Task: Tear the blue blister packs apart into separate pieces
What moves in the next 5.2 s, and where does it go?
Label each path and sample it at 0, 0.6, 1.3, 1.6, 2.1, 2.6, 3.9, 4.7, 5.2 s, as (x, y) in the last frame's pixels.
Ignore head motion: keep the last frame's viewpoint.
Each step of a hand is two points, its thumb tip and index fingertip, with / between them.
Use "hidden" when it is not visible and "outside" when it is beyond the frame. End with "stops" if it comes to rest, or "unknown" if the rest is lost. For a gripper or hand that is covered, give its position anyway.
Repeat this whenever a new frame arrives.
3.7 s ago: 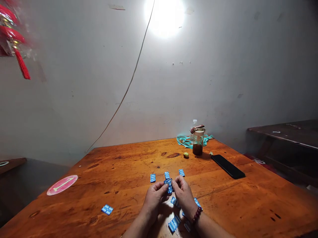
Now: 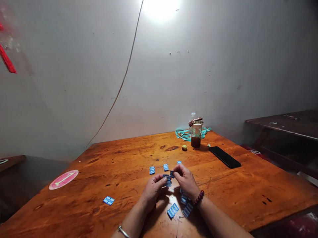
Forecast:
blue blister pack: (172, 175) (171, 174) (167, 180) hidden hidden hidden hidden hidden hidden
blue blister pack: hidden hidden hidden hidden (173, 175) (169, 181) hidden hidden hidden
left hand: (167, 178)/(168, 178) (167, 177)/(166, 179) (165, 176)/(166, 177) (166, 176)/(166, 178) (165, 175)/(164, 178) (168, 178)/(169, 180) (169, 178)/(170, 185) unknown
right hand: (175, 172)/(174, 174) (172, 173)/(174, 174) (169, 173)/(170, 179) (172, 171)/(173, 174) (172, 173)/(173, 173) (170, 178)/(173, 178) (170, 180)/(169, 179) (173, 186)/(170, 184) unknown

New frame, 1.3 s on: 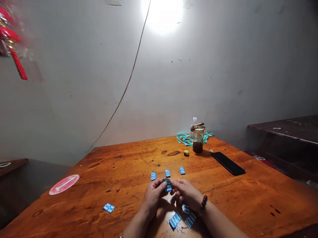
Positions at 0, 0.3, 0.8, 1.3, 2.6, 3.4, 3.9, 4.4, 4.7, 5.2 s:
stack of blue blister packs: (167, 185) (167, 186) (165, 185) (169, 186) (172, 188) hidden hidden (164, 180) (164, 177) (172, 174)
blue blister pack: hidden hidden (175, 181) (172, 188) hidden hidden hidden hidden hidden hidden
left hand: (167, 182)/(168, 183) (168, 182)/(169, 185) (167, 181)/(166, 184) (170, 184)/(171, 186) (171, 184)/(172, 191) unknown
right hand: (172, 179)/(172, 186) (174, 177)/(175, 180) (174, 179)/(175, 179) (172, 184)/(175, 185) (172, 187)/(172, 185) (175, 193)/(172, 191) unknown

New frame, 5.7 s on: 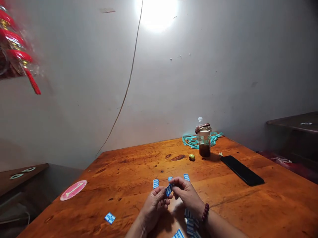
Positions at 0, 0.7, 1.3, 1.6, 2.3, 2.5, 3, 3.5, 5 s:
stack of blue blister packs: (168, 190) (168, 194) (172, 191) (170, 203) (172, 200) stops
blue blister pack: (178, 235) (178, 235) (178, 235) (178, 235) (178, 235) (178, 235) (179, 236) (181, 237) (165, 192)
blue blister pack: hidden hidden hidden hidden hidden hidden (189, 211) (189, 218) (182, 208)
left hand: (166, 189)/(168, 191) (169, 191)/(170, 192) (163, 186)/(163, 185) (159, 184)/(160, 182) (154, 213)/(158, 196) (154, 212)/(158, 198) (176, 233)/(176, 226) (178, 236)/(177, 236) (166, 191)/(167, 191)
right hand: (172, 186)/(170, 184) (172, 190)/(172, 187) (177, 190)/(178, 192) (179, 199)/(176, 201) (179, 195)/(177, 196) (177, 195)/(175, 191) (195, 215)/(193, 204) (197, 221)/(192, 219) (182, 204)/(180, 204)

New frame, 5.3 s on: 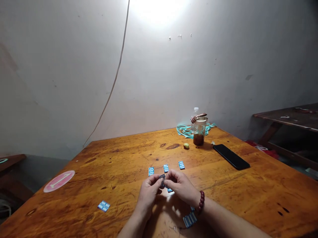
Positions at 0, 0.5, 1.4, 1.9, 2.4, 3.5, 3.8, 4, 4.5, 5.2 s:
blue blister pack: (190, 219) (190, 219) (190, 219) (190, 219) (190, 219) (190, 219) (190, 219) (190, 219) (190, 219) (188, 212)
blue blister pack: hidden hidden (185, 192) (184, 193) (170, 186) hidden hidden hidden hidden hidden
blue blister pack: (202, 203) (202, 203) (202, 203) (202, 203) (202, 203) (202, 203) (200, 197) (183, 181) (169, 184) hidden
blue blister pack: (196, 207) (196, 207) (196, 207) (196, 207) (196, 207) (196, 207) (196, 207) (196, 207) (196, 207) (198, 216)
right hand: (164, 181)/(167, 184) (168, 174)/(172, 183) (190, 196)/(183, 190) (188, 193)/(182, 190) (173, 182)/(174, 183) (194, 190)/(189, 183) (203, 198)/(200, 198) (184, 184)/(184, 188) (172, 187)/(174, 186) (196, 209)/(197, 209)

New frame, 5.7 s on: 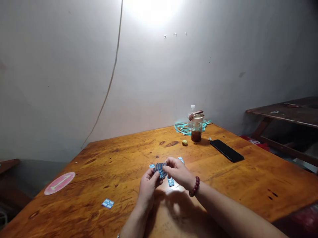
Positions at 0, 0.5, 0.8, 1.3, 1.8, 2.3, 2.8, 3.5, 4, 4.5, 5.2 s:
blue blister pack: (160, 171) (161, 174) (158, 173) (161, 176) (163, 174) (165, 177) (165, 177) (164, 179) (165, 178) (165, 174) (164, 175)
blue blister pack: (163, 170) (164, 173) (165, 166) (164, 177) (166, 174) hidden hidden hidden hidden hidden hidden
left hand: (161, 172)/(162, 170) (163, 173)/(163, 172) (161, 172)/(161, 171) (164, 174)/(164, 174) (163, 173)/(164, 173) (167, 174)/(169, 174) stops
right hand: (165, 169)/(167, 170) (165, 169)/(168, 174) (167, 167)/(171, 172) (167, 174)/(166, 178) (168, 171)/(167, 168) (168, 172)/(165, 172) (169, 173)/(167, 174) (169, 175)/(163, 170) (168, 174)/(164, 175) stops

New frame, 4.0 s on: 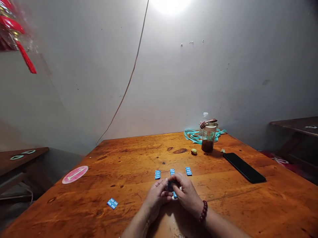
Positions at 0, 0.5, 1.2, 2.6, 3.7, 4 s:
right hand: (174, 183)/(169, 184) (174, 182)/(170, 180) (173, 181)/(170, 181) (171, 181)/(171, 182) (173, 180)/(170, 186) (172, 185)/(168, 174)

